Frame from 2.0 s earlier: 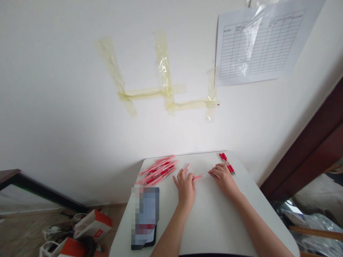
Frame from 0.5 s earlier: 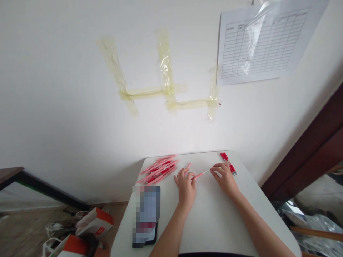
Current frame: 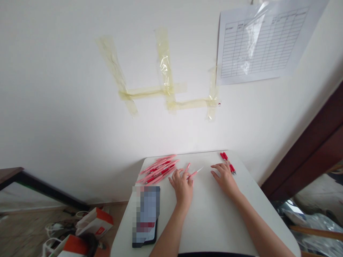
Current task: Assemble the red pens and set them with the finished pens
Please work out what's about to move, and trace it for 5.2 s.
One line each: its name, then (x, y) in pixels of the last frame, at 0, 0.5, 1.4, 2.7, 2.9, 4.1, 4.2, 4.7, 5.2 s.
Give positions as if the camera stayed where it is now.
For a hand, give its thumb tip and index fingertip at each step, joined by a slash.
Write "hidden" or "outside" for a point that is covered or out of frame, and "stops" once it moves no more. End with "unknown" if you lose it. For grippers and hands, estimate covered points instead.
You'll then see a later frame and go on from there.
pink pen grip section with refill: (194, 174) (194, 176) (195, 177) (196, 183) (197, 184) (195, 180) (195, 180) (197, 184) (200, 189)
left hand: (189, 179)/(190, 177) (188, 179)/(189, 178) (191, 179)/(189, 177) (193, 172)/(193, 171) (192, 172)/(193, 171) (194, 183)/(197, 182) (194, 183)/(197, 181) (197, 183)/(198, 182) (197, 183)/(198, 182)
right hand: (212, 171)/(211, 167) (212, 171)/(210, 169) (212, 172)/(209, 170) (201, 186)/(199, 186) (203, 184)/(202, 185) (205, 178)/(201, 176) (205, 178)/(202, 177) (203, 180)/(201, 179) (202, 181)/(199, 180)

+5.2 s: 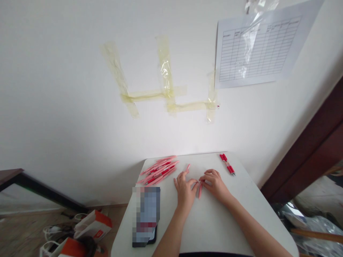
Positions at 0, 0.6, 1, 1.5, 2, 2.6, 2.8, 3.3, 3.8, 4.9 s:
left hand: (197, 184)/(198, 183) (197, 181)/(198, 180) (197, 179)/(197, 178) (196, 180)/(196, 175) (196, 181)/(197, 178) stops
right hand: (202, 182)/(198, 181) (202, 180)/(199, 179) (201, 182)/(202, 181) (204, 180)/(202, 179) (205, 180)/(202, 179) (205, 175)/(206, 175) (207, 174)/(207, 174) (205, 176)/(206, 175) stops

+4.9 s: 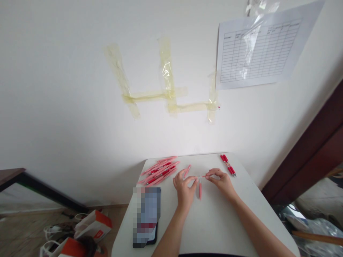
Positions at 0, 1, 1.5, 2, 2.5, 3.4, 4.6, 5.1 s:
pink pen upper barrel: (188, 170) (188, 170) (188, 170) (189, 171) (194, 173) (199, 175) (194, 169) (196, 172)
left hand: (195, 180)/(196, 179) (197, 181)/(198, 180) (190, 182)/(191, 177) (185, 175)/(185, 175) (189, 177)/(190, 174) (193, 178)/(194, 175) (189, 173)/(191, 172) (191, 175)/(192, 173)
right hand: (206, 177)/(207, 176) (204, 180)/(203, 178) (206, 178)/(205, 177) (207, 176)/(206, 176) (209, 174)/(208, 174) (208, 175)/(206, 174) (206, 180)/(202, 179) (199, 193)/(204, 186)

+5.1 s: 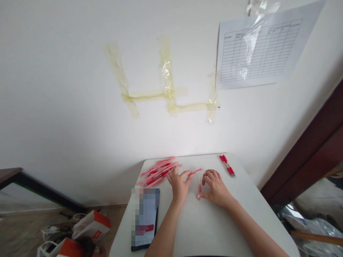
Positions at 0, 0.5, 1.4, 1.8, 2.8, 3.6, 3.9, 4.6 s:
pink pen grip section with refill: (200, 191) (202, 189) (203, 183) (204, 183) (209, 174) (205, 177) stops
left hand: (191, 175)/(191, 173) (189, 176)/(189, 173) (187, 174)/(187, 171) (183, 175)/(184, 172) (185, 177)/(187, 173) (190, 179)/(192, 176) stops
right hand: (199, 193)/(203, 186) (203, 190)/(203, 187) (205, 184)/(203, 185) (206, 182)/(205, 184) (212, 175)/(210, 175) (209, 177)/(207, 176) stops

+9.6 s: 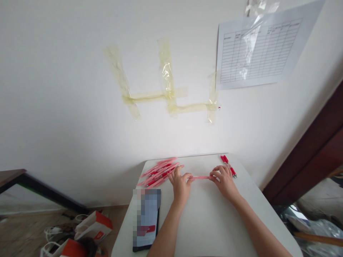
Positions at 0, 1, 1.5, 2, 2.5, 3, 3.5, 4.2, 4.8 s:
pink pen grip section with refill: (206, 178) (207, 180) (219, 170) (226, 168) (206, 177) (202, 182) (215, 185) (217, 190) (215, 188)
pink pen upper barrel: (196, 178) (196, 178) (210, 163) (219, 160) (195, 173) (194, 174) (217, 170) (226, 175) (225, 174)
left hand: (192, 178)/(193, 178) (192, 179)/(193, 177) (192, 179)/(192, 172) (196, 183)/(198, 176) (191, 175)/(190, 173) (196, 176)/(196, 177) (191, 175)/(191, 173) stops
right hand: (210, 176)/(210, 177) (208, 179)/(208, 180) (220, 170)/(220, 171) (227, 167)/(228, 169) (208, 179)/(208, 179) (200, 185)/(199, 180) (217, 172)/(216, 164) (228, 165)/(229, 179) (228, 164)/(228, 178)

